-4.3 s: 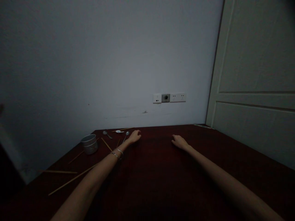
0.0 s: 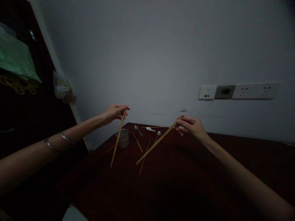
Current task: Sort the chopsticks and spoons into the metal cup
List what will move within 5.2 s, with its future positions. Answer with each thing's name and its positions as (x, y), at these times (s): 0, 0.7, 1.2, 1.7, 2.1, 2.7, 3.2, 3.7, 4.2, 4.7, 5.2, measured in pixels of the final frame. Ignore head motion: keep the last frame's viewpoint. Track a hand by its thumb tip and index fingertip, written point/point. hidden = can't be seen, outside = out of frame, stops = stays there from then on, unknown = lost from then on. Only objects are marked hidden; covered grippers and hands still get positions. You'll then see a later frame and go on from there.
wooden chopstick: (118, 138) (209, 154) (234, 165) (221, 158) (212, 154) (210, 155) (210, 153) (210, 154) (207, 157) (190, 162) (184, 173)
wooden chopstick: (159, 141) (211, 159) (224, 163) (215, 159) (206, 156) (202, 157) (203, 153) (202, 154) (201, 158) (187, 161) (182, 173)
left hand: (128, 107)/(130, 110) (208, 111)/(208, 116) (219, 123)/(215, 128) (206, 121)/(203, 126) (201, 121)/(197, 126) (200, 123)/(198, 128) (198, 129)/(197, 134) (199, 131)/(197, 136) (198, 136)/(194, 138) (186, 142)/(185, 146) (184, 156)/(181, 158)
right hand: (176, 121)/(175, 125) (208, 122)/(202, 126) (217, 125)/(212, 129) (205, 131)/(202, 135) (199, 138)/(194, 141) (195, 140)/(193, 142) (197, 139)/(195, 141) (197, 139)/(194, 142) (194, 141)/(195, 144) (203, 139)/(201, 145) (210, 148)/(208, 150)

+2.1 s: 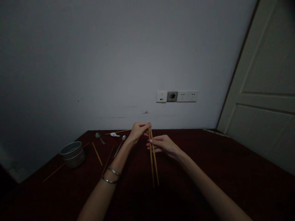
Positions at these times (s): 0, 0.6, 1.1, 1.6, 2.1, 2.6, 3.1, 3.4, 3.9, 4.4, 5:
wooden chopstick: (151, 157) (151, 158) (153, 154) (153, 155) (153, 158) (143, 164) (140, 176) (140, 180) (139, 181) (139, 179) (138, 172)
wooden chopstick: (155, 156) (153, 157) (155, 153) (154, 154) (154, 157) (145, 163) (142, 176) (141, 178) (142, 178) (142, 176) (140, 169)
left hand: (152, 124)/(151, 129) (152, 126)/(153, 130) (152, 131)/(152, 136) (153, 132)/(152, 137) (153, 137)/(150, 139) (145, 144)/(144, 148) (144, 158)/(142, 160) (144, 159)/(142, 161) (145, 157)/(142, 160) (146, 155)/(140, 156) (111, 150)/(105, 159)
right hand: (150, 140)/(148, 143) (149, 142)/(148, 144) (150, 141)/(150, 143) (150, 141)/(149, 143) (149, 143)/(150, 146) (158, 139)/(156, 144) (164, 145)/(163, 146) (164, 145)/(163, 147) (164, 146)/(163, 147) (160, 143)/(159, 145) (137, 151)/(137, 151)

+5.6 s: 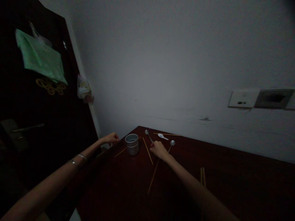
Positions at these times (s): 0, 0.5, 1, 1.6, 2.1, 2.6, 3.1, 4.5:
brown wooden chopstick: (125, 149) (125, 148) (131, 135) (140, 114) (218, 152) (236, 169) (233, 172) (243, 194)
wooden chopstick: (148, 151) (148, 149) (150, 147) (199, 144) (290, 178) outside (275, 179) (268, 207)
left hand: (119, 142)/(119, 144) (133, 144)/(131, 143) (131, 144)/(128, 144) (140, 112)/(139, 114) (220, 147)/(215, 147) (237, 161)/(233, 162) (235, 163)/(231, 164) (251, 183)/(242, 185)
right hand: (152, 150)/(150, 149) (148, 149)/(147, 148) (150, 147)/(149, 147) (183, 136)/(183, 135) (230, 154)/(230, 153) (240, 163)/(235, 161) (236, 164)/(233, 164) (236, 158)/(236, 160)

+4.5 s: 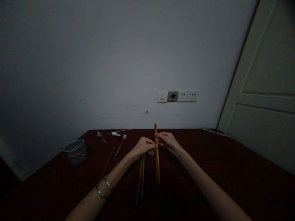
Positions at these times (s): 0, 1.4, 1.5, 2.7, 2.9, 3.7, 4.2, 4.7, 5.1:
brown wooden chopstick: (156, 155) (149, 173) (149, 174) (151, 172) stops
wooden chopstick: (158, 154) (151, 173) (150, 174) (152, 172) stops
brown wooden chopstick: (107, 163) (107, 163) (107, 163) (107, 163) (107, 163) (106, 170) (105, 169) (106, 155) (132, 131)
wooden chopstick: (119, 131) (119, 131) (119, 131) (119, 131) (119, 131) (119, 131) (120, 130) (132, 119) (143, 129)
right hand: (155, 134)/(155, 136) (157, 147)/(159, 149) (157, 147)/(159, 149) (155, 143)/(155, 144) (147, 135)/(145, 136) (126, 132)/(124, 132) (127, 131)/(125, 132) (137, 124)/(136, 124) (145, 134)/(146, 133)

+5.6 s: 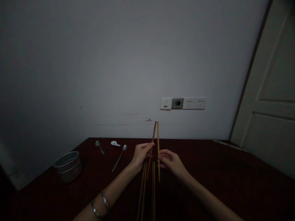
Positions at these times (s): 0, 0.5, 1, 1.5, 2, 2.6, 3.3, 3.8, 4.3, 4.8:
brown wooden chopstick: (151, 150) (156, 157) (156, 157) (161, 167) (160, 182) (162, 199) (161, 200) (163, 201) (162, 204) (161, 201)
wooden chopstick: (159, 152) (157, 155) (157, 157) (162, 168) (161, 184) (164, 201) (165, 202) (165, 203) (164, 205) (163, 201)
left hand: (154, 143)/(156, 146) (158, 151)/(158, 154) (158, 151)/(159, 154) (165, 159)/(165, 161) (159, 157)/(158, 163) (147, 153)/(148, 158) (145, 156)/(146, 161) (143, 166)/(141, 172) (145, 165)/(141, 173) (122, 153)/(121, 157)
right hand: (158, 157)/(158, 155) (157, 161)/(157, 160) (162, 152)/(161, 151) (161, 141)/(162, 142) (158, 151)/(161, 153) (159, 168)/(161, 169) (161, 171)/(163, 168) (161, 171)/(163, 170) (157, 171)/(159, 171) (168, 159)/(167, 159)

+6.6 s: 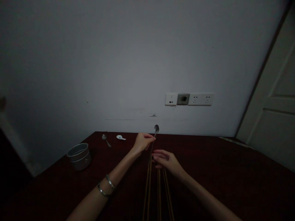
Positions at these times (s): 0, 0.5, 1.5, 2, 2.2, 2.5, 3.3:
long-handled metal spoon: (153, 142) (154, 137) (175, 166) (175, 172) (174, 174) (175, 178) (175, 181)
left hand: (155, 138)/(155, 140) (155, 136)/(154, 138) (151, 161)/(146, 165) (151, 160)/(146, 165) (152, 160)/(147, 166) (153, 164)/(147, 168) (153, 165)/(150, 167)
right hand: (155, 157)/(154, 153) (165, 146)/(164, 146) (169, 144)/(169, 148) (166, 151)/(168, 156) (165, 153)/(167, 157) (164, 158)/(167, 158) (166, 161)/(167, 158)

